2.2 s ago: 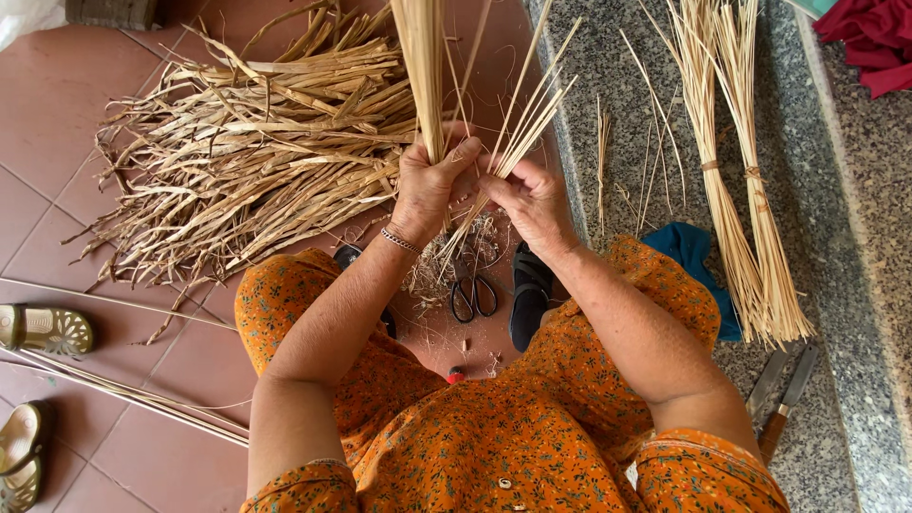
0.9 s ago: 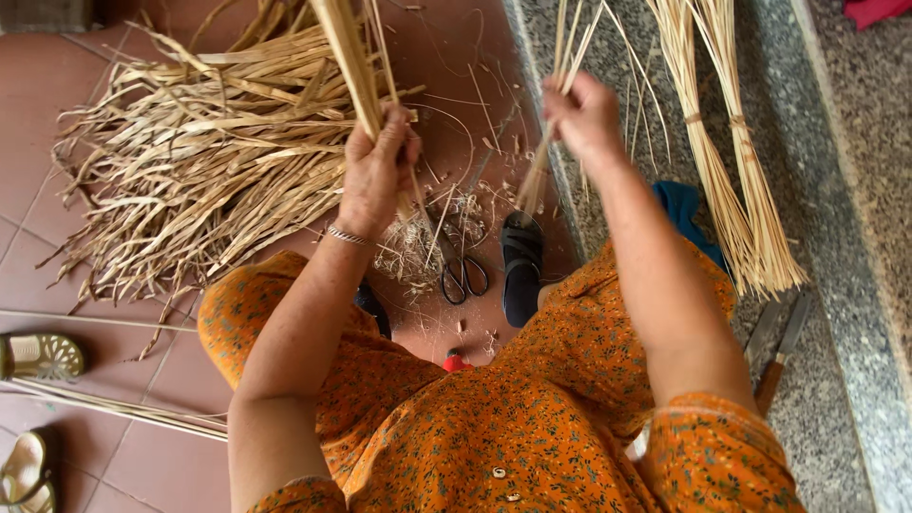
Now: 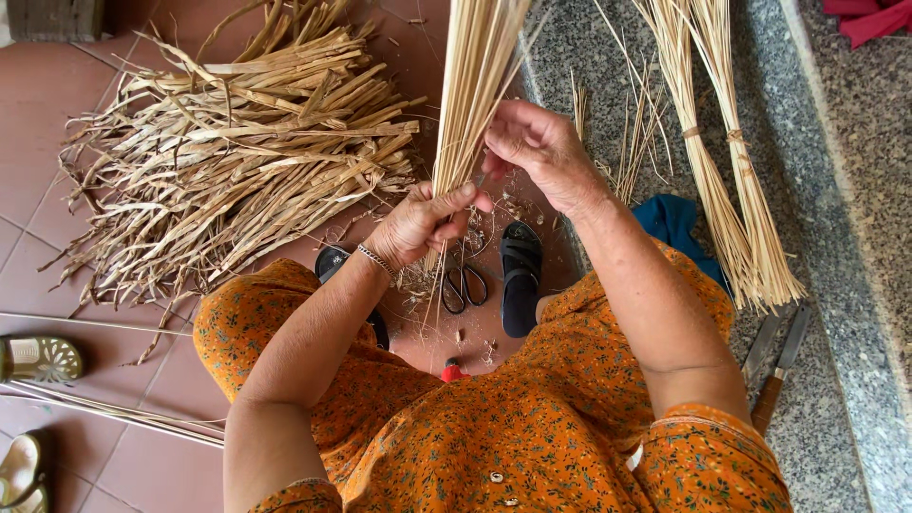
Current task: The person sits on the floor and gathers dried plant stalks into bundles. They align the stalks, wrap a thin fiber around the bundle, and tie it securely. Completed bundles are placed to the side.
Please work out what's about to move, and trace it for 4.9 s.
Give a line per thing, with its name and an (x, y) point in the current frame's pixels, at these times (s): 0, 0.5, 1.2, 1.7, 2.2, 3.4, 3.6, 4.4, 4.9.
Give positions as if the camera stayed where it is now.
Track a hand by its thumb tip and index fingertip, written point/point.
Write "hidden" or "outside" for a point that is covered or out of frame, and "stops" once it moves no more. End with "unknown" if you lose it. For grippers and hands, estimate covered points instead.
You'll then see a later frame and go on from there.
large untied bundle of pale stalks: (477, 64) (464, 78) (478, 69) (489, 78) (464, 77) (443, 114) (453, 112) (409, 67) (372, 87)
long thin pale stalk: hidden (517, 112) (547, 133) (677, 189) hidden hidden hidden hidden hidden
left hand: (468, 185)/(485, 208) (461, 189)/(484, 203) (460, 201)/(474, 215) (453, 204)/(459, 213) (455, 197)/(463, 211) (445, 202)/(462, 222) (450, 208)/(464, 223) (430, 198)/(436, 206) (422, 169)/(432, 170)
right hand: (492, 138)/(483, 123) (527, 80)/(521, 70) (575, 55)/(574, 64) (725, 62)/(722, 71) (648, 42)/(647, 47) unknown

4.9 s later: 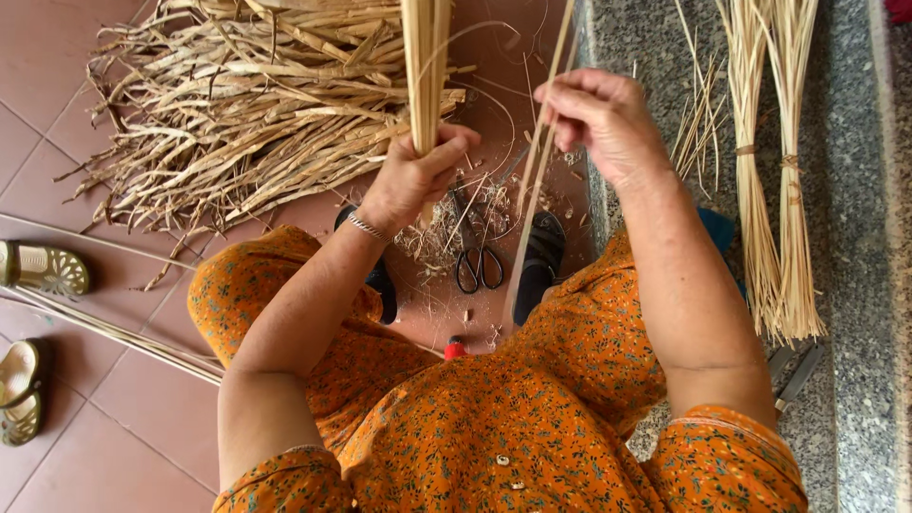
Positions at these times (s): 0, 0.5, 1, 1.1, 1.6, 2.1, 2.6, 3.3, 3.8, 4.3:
large untied bundle of pale stalks: (425, 43) (438, 46) (439, 46) (444, 46) (470, 35) (488, 31) (391, 54) (552, 57) (551, 47) (575, 50)
left hand: (464, 140)/(472, 143) (466, 127)/(470, 143) (460, 130)/(475, 145) (466, 133)/(481, 145) (477, 148)/(485, 157) (490, 153)/(491, 144) (414, 97)/(430, 119) (486, 157)/(502, 169) (479, 161)/(479, 158) (480, 170)/(481, 163)
right hand: (557, 91)/(550, 95) (513, 82)/(507, 75) (507, 96)/(491, 98) (488, 102)/(481, 103) (517, 98)/(503, 81) (497, 108)/(506, 113) (470, 282)/(467, 283) (521, 109)/(529, 96) (523, 125)/(535, 139) (543, 90)/(571, 39)

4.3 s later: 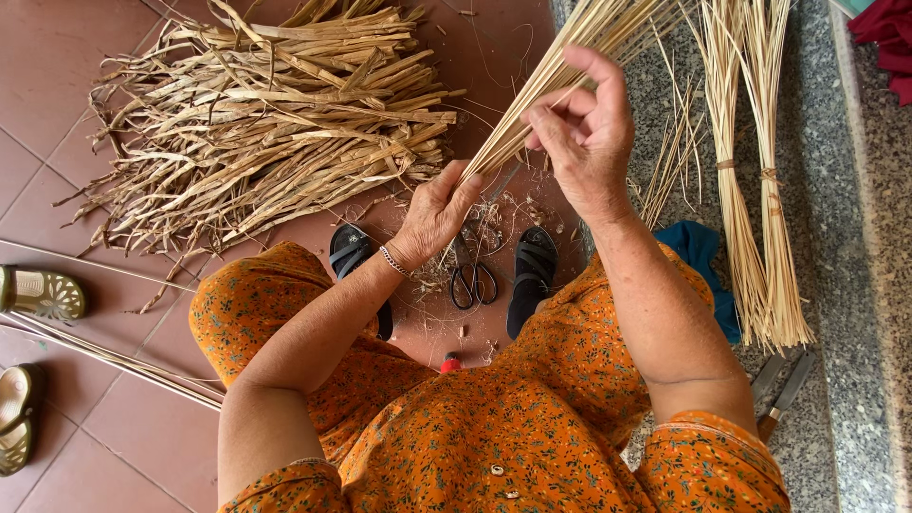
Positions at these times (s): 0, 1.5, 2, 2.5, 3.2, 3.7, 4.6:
large untied bundle of pale stalks: (567, 68) (486, 68) (475, 64) (506, 75) (559, 96) (560, 102) (621, 97)
short thin stalk pieces: hidden (540, 132) (728, 138) (650, 143) hidden hidden hidden
left hand: (478, 181)/(478, 175) (467, 167)/(463, 182) (453, 174)/(457, 186) (476, 154)/(485, 170) (495, 160)/(502, 176) (494, 162)/(506, 182) (435, 126)/(496, 131)
right hand: (539, 105)/(564, 58) (573, 96)/(570, 94) (740, 126)/(730, 133) (614, 205)/(605, 187) (563, 128)/(559, 126) (558, 110)/(547, 101) (597, 78)/(585, 63)

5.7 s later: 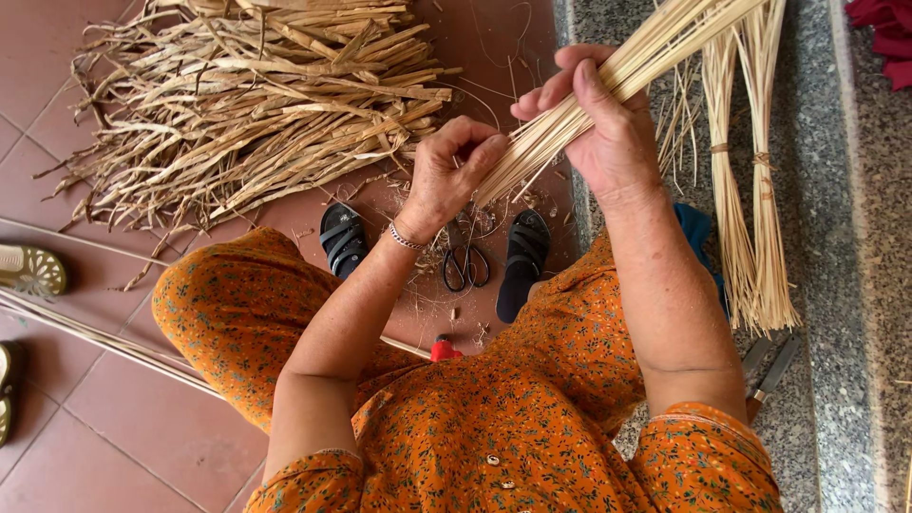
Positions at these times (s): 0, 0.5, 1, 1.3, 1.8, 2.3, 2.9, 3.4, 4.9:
large untied bundle of pale stalks: (627, 71) (588, 60) (701, 70) (845, 167) (836, 166) (709, 82) outside (483, 4) (472, 13)
single thin pale stalk: hidden (497, 129) (516, 86) (594, 124) (653, 143) hidden hidden hidden hidden
left hand: (499, 143)/(497, 143) (450, 154)/(448, 158) (434, 151)/(434, 161) (523, 175)/(526, 184) (614, 214)/(613, 208) (613, 186)/(614, 192) (490, 134)/(487, 141) (470, 135)/(472, 144) (461, 145)/(462, 142)
right hand: (585, 70)/(562, 62) (547, 88)/(533, 63) (658, 66)/(651, 43) outside/(863, 146) (902, 119)/(868, 125) (698, 77)/(659, 66) (536, 80)/(537, 71) (524, 81)/(514, 79) (517, 90)/(523, 99)

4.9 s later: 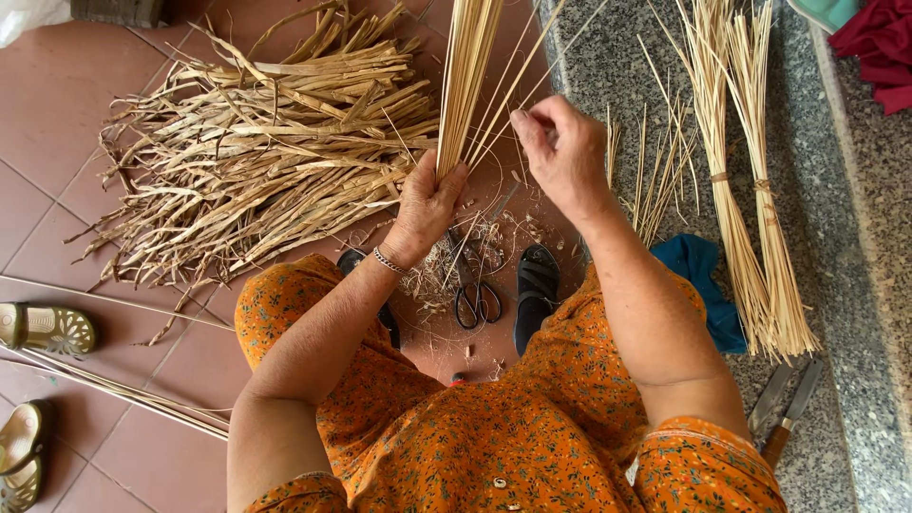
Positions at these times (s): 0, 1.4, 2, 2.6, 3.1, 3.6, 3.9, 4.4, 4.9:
large untied bundle of pale stalks: (469, 50) (603, 79) (634, 76) (579, 74) (593, 62) (557, 57) (536, 57) (533, 62) (523, 56)
left hand: (464, 169)/(465, 166) (513, 185)/(529, 193) (422, 124)/(487, 132) (496, 171)/(514, 190) (500, 181)/(512, 192) (490, 171)/(493, 188) (487, 168)/(489, 186) stops
right hand: (515, 116)/(521, 124) (576, 113)/(559, 82) (618, 70)/(602, 60) (545, 105)/(518, 110) (550, 101)/(555, 88) (555, 106)/(560, 92) (563, 106)/(566, 106) (562, 108)/(566, 100) (558, 132)/(560, 103)

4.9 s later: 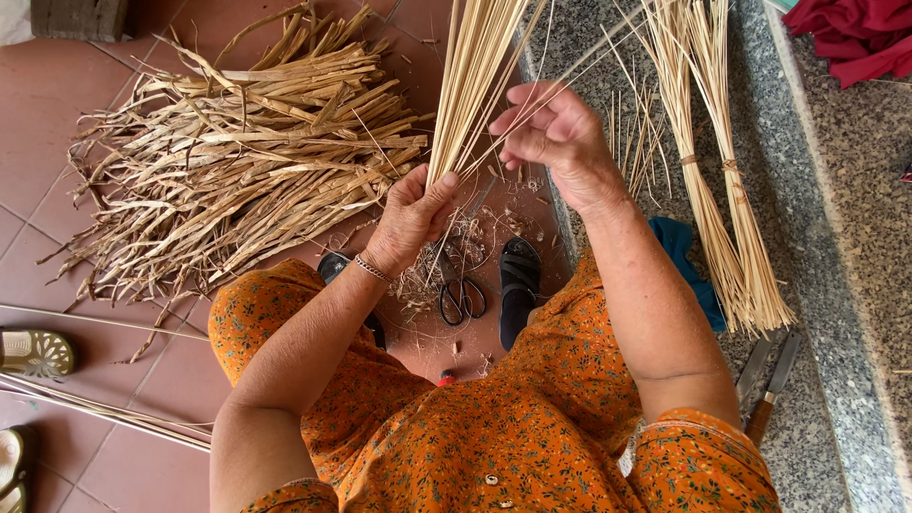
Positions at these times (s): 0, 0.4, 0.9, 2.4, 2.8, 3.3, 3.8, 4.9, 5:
large untied bundle of pale stalks: (476, 60) (464, 64) (471, 61) (485, 80) (491, 77) (509, 75) (505, 74) (489, 76) (498, 76)
left hand: (452, 177)/(452, 188) (448, 171)/(450, 189) (448, 174)/(448, 192) (459, 193)/(456, 200) (465, 204)/(459, 209) (464, 206)/(466, 217) (454, 196)/(459, 208) (451, 201)/(454, 214) (455, 204)/(458, 216)
right hand: (512, 133)/(512, 105) (502, 135)/(501, 130) (506, 135)/(502, 127) (525, 155)/(519, 140) (530, 133)/(528, 134) (525, 136)/(521, 117) (522, 134)/(521, 134) (528, 138)/(517, 112) (517, 139)/(510, 127)

